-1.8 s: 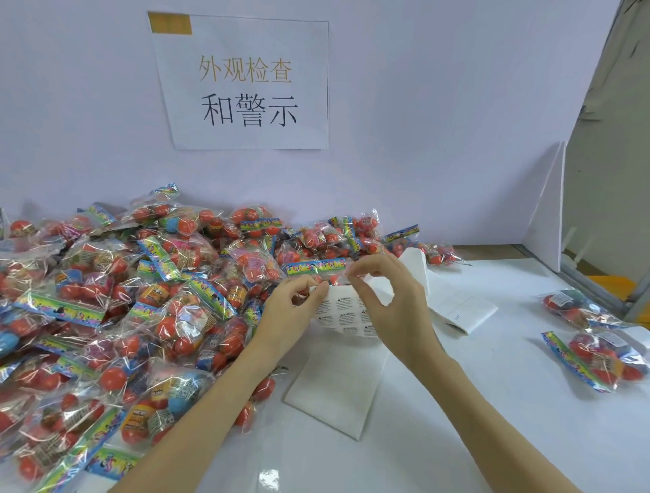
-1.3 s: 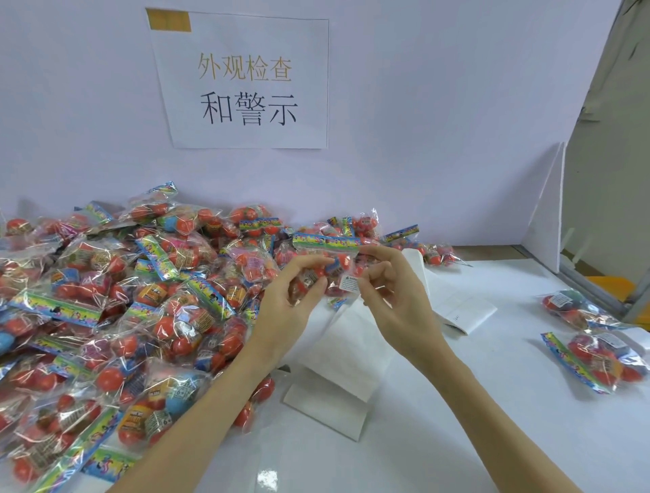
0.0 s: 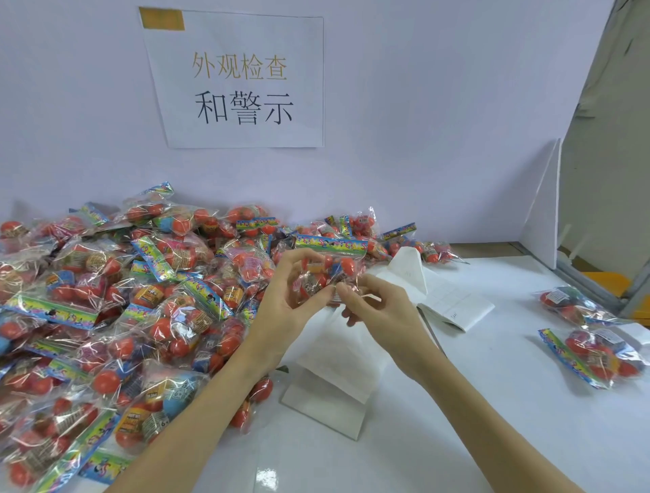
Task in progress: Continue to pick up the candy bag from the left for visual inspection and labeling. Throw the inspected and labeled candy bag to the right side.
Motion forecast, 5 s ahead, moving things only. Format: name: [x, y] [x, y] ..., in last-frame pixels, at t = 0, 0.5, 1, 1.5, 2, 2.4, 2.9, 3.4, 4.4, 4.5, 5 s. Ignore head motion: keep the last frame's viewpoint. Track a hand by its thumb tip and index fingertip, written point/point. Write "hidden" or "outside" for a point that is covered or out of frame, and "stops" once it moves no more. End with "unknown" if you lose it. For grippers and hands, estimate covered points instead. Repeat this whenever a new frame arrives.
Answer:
clear candy bag with colorful header: hidden hidden hidden [289, 264] [289, 264] [289, 264] [314, 289] [345, 283] [357, 301] [357, 300] [355, 281]
left hand: [333, 286]/[323, 258] [334, 280]/[320, 242] [303, 278]/[311, 271] [317, 311]/[310, 288] [321, 311]/[311, 284] [310, 305]/[290, 286] [323, 307]/[298, 282] [348, 307]/[349, 280] [319, 271]/[330, 291] [320, 270]/[334, 284] [330, 278]/[333, 266]
right hand: [339, 284]/[340, 293] [341, 291]/[333, 296] [452, 232]/[414, 220] [381, 275]/[370, 272] [372, 281]/[359, 280] [372, 282]/[359, 281] [367, 287]/[354, 287] [360, 276]/[357, 261] [385, 261]/[355, 276] [387, 259]/[356, 273] [385, 269]/[364, 279]

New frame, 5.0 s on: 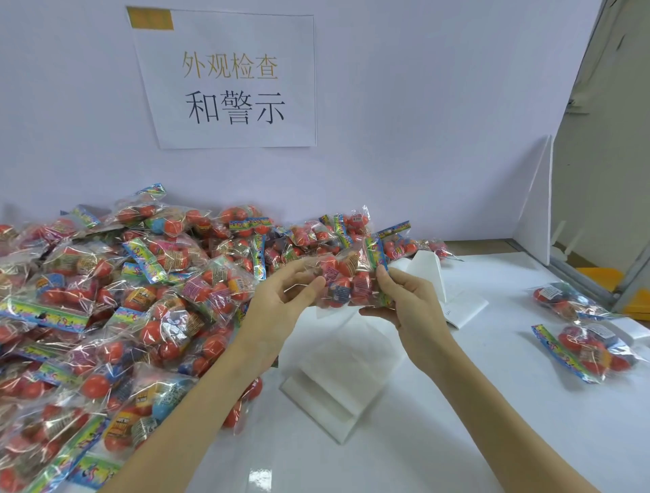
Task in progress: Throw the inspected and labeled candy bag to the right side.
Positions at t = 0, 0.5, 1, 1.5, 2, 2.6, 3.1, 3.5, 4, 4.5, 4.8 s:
clear candy bag with colorful header: [347, 280] [338, 299] [337, 287] [334, 311] [333, 300] [331, 291] [328, 317] [340, 278] [338, 272] [334, 278] [319, 282]
left hand: [322, 277]/[324, 265] [324, 282]/[330, 284] [309, 273]/[311, 286] [324, 283]/[327, 291] [310, 274]/[298, 297] [309, 277]/[311, 280] [309, 277]/[317, 287] [311, 263]/[313, 256] [332, 291]/[319, 260] [322, 275]/[307, 264] [332, 283]/[321, 276]
right hand: [377, 267]/[356, 278] [363, 268]/[352, 295] [368, 265]/[342, 277] [345, 291]/[339, 300] [363, 272]/[351, 288] [352, 281]/[347, 286] [354, 278]/[332, 289] [363, 273]/[351, 256] [361, 275]/[349, 277] [355, 279]/[354, 276] [323, 317]/[329, 293]

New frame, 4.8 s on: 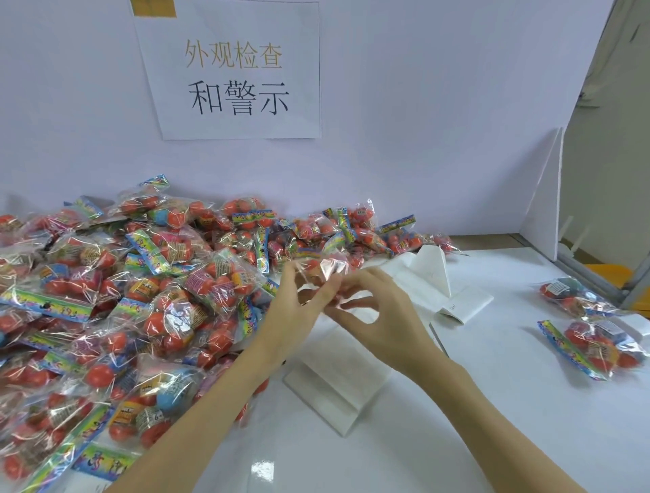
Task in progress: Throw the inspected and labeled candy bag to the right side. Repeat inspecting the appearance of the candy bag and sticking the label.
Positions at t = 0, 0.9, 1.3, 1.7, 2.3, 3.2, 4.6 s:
clear candy bag with colorful header: [323, 274] [311, 274] [324, 275] [325, 276] [323, 282] [311, 260] [325, 268]
folded white label sheet strip: [347, 358] [352, 331] [356, 319] [352, 319] [344, 316] [349, 350] [349, 350]
left hand: [336, 276]/[324, 269] [298, 276]/[326, 282] [338, 285]/[329, 304] [335, 281]/[326, 308] [319, 271]/[331, 291] [313, 276]/[310, 234] [330, 285]/[333, 249]
right hand: [326, 310]/[333, 286] [357, 304]/[342, 304] [364, 287]/[350, 275] [350, 292]/[350, 279] [352, 289]/[346, 287] [370, 274]/[369, 272] [345, 289]/[360, 259]

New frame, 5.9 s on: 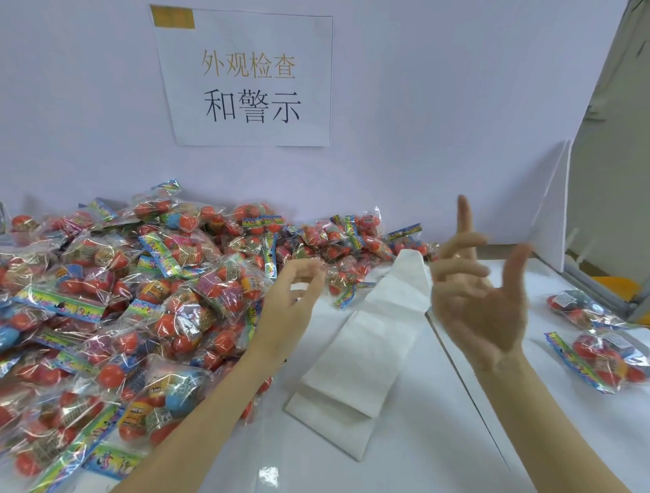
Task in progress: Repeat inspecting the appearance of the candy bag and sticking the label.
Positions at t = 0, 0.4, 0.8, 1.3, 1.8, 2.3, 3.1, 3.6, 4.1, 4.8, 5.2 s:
clear candy bag with colorful header: [345, 278] [345, 278] [339, 302] [327, 289] [346, 285] [350, 299] [347, 302] [348, 281] [347, 324] [349, 321] [355, 320]
left hand: [322, 273]/[326, 268] [350, 320]/[355, 301] [346, 320]/[341, 283] [315, 301]/[326, 283] [340, 282]/[346, 284] [339, 281]/[340, 283] [320, 268]/[337, 265] [327, 276]/[328, 285] [341, 282]/[344, 283] [335, 280]/[330, 296] [342, 280]/[341, 278]
right hand: [495, 237]/[438, 206] [404, 268]/[390, 261] [401, 276]/[392, 270] [394, 281]/[384, 275] [373, 275]/[354, 277] [373, 276]/[359, 291] [379, 275]/[360, 296] [370, 283]/[361, 281] [355, 293]/[358, 288] [371, 279]/[366, 298] [363, 286]/[359, 293]

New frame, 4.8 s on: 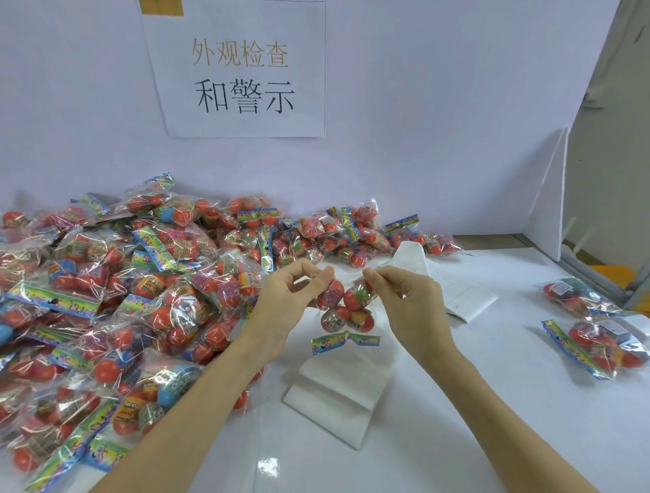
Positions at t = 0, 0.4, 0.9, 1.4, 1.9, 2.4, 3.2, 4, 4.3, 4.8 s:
clear candy bag with colorful header: [345, 311] [352, 311] [347, 296] [352, 298] [358, 305] [357, 279] [340, 281] [303, 267] [321, 265] [324, 263]
folded white label sheet strip: [355, 359] [355, 359] [355, 359] [355, 359] [355, 359] [355, 359] [355, 359] [346, 367] [360, 325] [352, 313]
left hand: [332, 271]/[327, 288] [338, 271]/[337, 269] [324, 273]/[324, 280] [328, 274]/[330, 280] [337, 283]/[341, 281] [322, 275]/[324, 263] [336, 270]/[333, 271] [294, 277]/[321, 282] [339, 273]/[348, 294] [329, 269]/[341, 286]
right hand: [368, 269]/[362, 289] [359, 277]/[355, 285] [364, 275]/[357, 283] [375, 268]/[371, 280] [378, 267]/[370, 271] [371, 270]/[364, 264] [360, 271]/[349, 271] [337, 368]/[332, 347] [362, 292]/[352, 289] [366, 285]/[369, 263]

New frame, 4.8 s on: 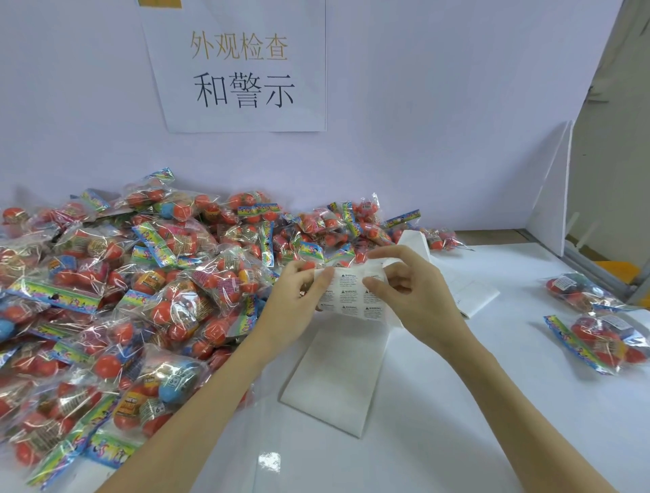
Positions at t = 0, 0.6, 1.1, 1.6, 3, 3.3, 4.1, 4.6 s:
left hand: [330, 264]/[342, 281] [336, 272]/[339, 287] [338, 275]/[343, 281] [340, 277]/[347, 285] [327, 268]/[338, 279] [336, 277]/[341, 289] [330, 276]/[325, 293] [331, 277]/[332, 294]
right hand: [367, 280]/[370, 259] [368, 272]/[370, 279] [367, 274]/[367, 290] [371, 272]/[367, 284] [366, 287]/[356, 274] [363, 287]/[362, 279] [370, 291]/[353, 275] [364, 296]/[352, 282]

